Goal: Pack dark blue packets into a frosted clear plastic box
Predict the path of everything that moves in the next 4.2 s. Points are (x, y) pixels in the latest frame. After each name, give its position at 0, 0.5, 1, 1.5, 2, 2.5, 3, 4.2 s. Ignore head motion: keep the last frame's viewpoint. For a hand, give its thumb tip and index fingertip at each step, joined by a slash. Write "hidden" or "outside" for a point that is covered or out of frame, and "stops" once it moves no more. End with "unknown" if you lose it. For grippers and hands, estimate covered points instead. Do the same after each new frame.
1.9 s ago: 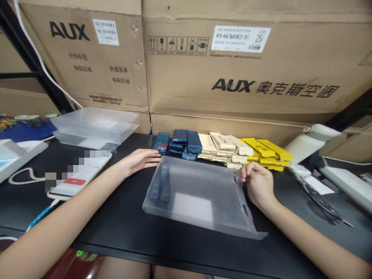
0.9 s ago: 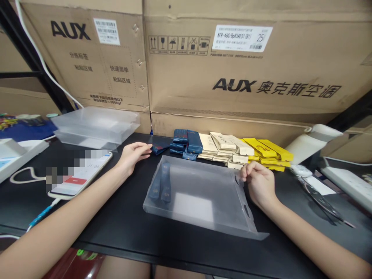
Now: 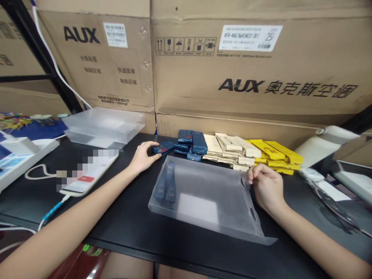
dark blue packet: (163, 147) (163, 146) (161, 146) (157, 140) (164, 143) (165, 142) (162, 144) (174, 141)
left hand: (160, 155)/(160, 146) (161, 155)/(159, 147) (157, 155)/(157, 143) (151, 139)/(148, 135) (157, 141)/(151, 135) (153, 134)/(151, 137) (152, 137)/(152, 136) (166, 140)/(156, 149)
right hand: (249, 170)/(256, 178) (248, 169)/(256, 177) (249, 172)/(256, 177) (250, 173)/(256, 178) (251, 173)/(256, 177) (251, 173)/(256, 177) (251, 172)/(256, 177) (249, 181)/(246, 192)

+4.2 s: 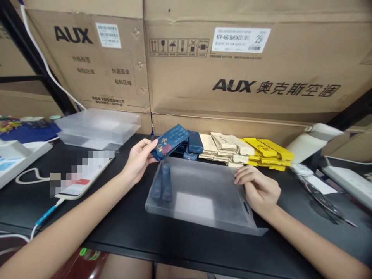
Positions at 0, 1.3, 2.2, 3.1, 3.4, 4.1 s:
frosted clear plastic box: (201, 195) (201, 195) (201, 195) (193, 198) (183, 190) (182, 189)
dark blue packet: (170, 142) (200, 187) (208, 175) (236, 159) (245, 168) (237, 184)
left hand: (161, 141)/(152, 149) (186, 178)/(190, 179) (185, 181)/(188, 164) (182, 186)/(186, 176) (175, 171)/(174, 172) (169, 163)/(168, 154)
right hand: (242, 178)/(240, 189) (225, 198)/(219, 174) (227, 184)/(233, 167) (243, 161)/(240, 159) (245, 156)/(248, 160) (232, 171)/(235, 171)

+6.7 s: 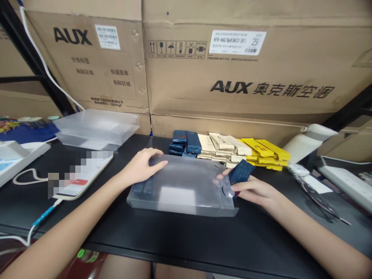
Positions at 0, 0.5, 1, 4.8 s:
frosted clear plastic box: (179, 186) (179, 186) (180, 187) (225, 212)
dark blue packet: (235, 177) (232, 180) (225, 185) (202, 194)
left hand: (167, 162)/(164, 156) (167, 162)/(164, 156) (167, 162)/(165, 156) (185, 186)/(186, 165)
right hand: (232, 188)/(225, 174) (223, 173)/(207, 169) (221, 182)/(208, 166) (215, 212)/(199, 181)

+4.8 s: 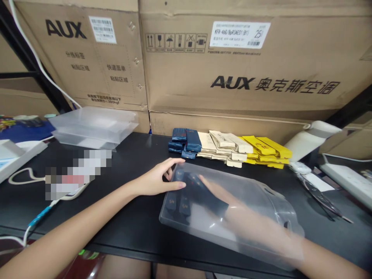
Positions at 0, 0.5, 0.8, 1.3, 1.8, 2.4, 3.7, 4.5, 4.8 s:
dark blue packet: (202, 193) (201, 195) (197, 192) (195, 188) (189, 187) (188, 187) (189, 185) (178, 171) (178, 171)
left hand: (185, 185)/(186, 163) (186, 186)/(187, 163) (186, 186)/(187, 164) (186, 185)/(187, 164) (186, 186)/(187, 164) (186, 185)/(189, 164) (186, 184)/(188, 164) (186, 184)/(193, 170) (185, 183)/(192, 169)
right hand: (216, 210)/(198, 179) (213, 229)/(198, 181) (204, 227)/(197, 179) (202, 212)/(195, 181) (206, 231)/(192, 189) (203, 231)/(190, 188) (207, 234)/(192, 187) (209, 229)/(192, 190) (208, 223)/(193, 189)

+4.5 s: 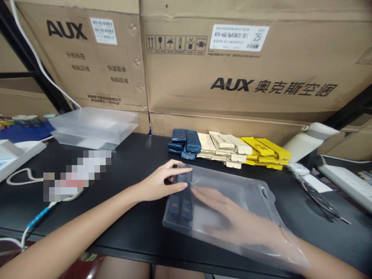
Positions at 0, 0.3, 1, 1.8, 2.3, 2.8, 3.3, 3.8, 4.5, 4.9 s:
frosted clear plastic box: (228, 215) (227, 214) (220, 202) (212, 193) (211, 193) (211, 193) (211, 193) (210, 193) (204, 192) (198, 194)
dark blue packet: (179, 135) (179, 135) (179, 135) (179, 135) (179, 134) (178, 135) (175, 133) (172, 131) (167, 123) (210, 159)
left hand: (186, 185)/(193, 171) (185, 184)/(192, 170) (179, 177)/(186, 164) (171, 150)/(174, 143) (177, 143)/(179, 135) (174, 143)/(176, 136) (172, 141)/(172, 134) (170, 141)/(170, 133) (170, 132)/(163, 125) (203, 169)/(203, 157)
right hand: (208, 230)/(192, 191) (208, 225)/(192, 190) (226, 194)/(215, 188) (238, 187)/(238, 190) (238, 183)/(235, 189) (235, 183)/(233, 187) (234, 184)/(229, 185) (233, 183)/(229, 184) (232, 182)/(222, 181) (231, 190)/(221, 186)

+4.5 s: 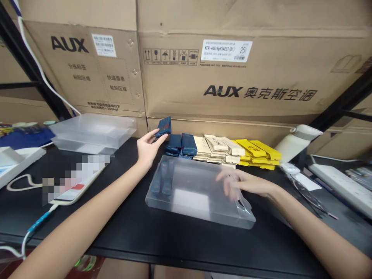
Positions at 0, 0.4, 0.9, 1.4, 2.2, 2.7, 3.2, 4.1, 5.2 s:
frosted clear plastic box: (199, 191) (193, 194) (193, 194) (193, 194) (193, 194) (194, 193) (188, 187) stops
dark blue packet: (163, 128) (203, 160) (208, 172) (209, 175) (216, 167) (220, 165) (224, 169) (231, 175) (215, 195)
left hand: (167, 136)/(160, 129) (197, 170)/(198, 159) (197, 183)/(201, 169) (196, 189)/(202, 173) (190, 171)/(193, 163) (196, 174)/(198, 156) (193, 172)/(193, 155) (192, 170)/(192, 155) (194, 173)/(194, 160)
right hand: (225, 182)/(217, 182) (225, 190)/(216, 187) (232, 164)/(223, 166) (219, 175)/(219, 170) (219, 172)/(222, 166) (222, 168)/(226, 151) unknown

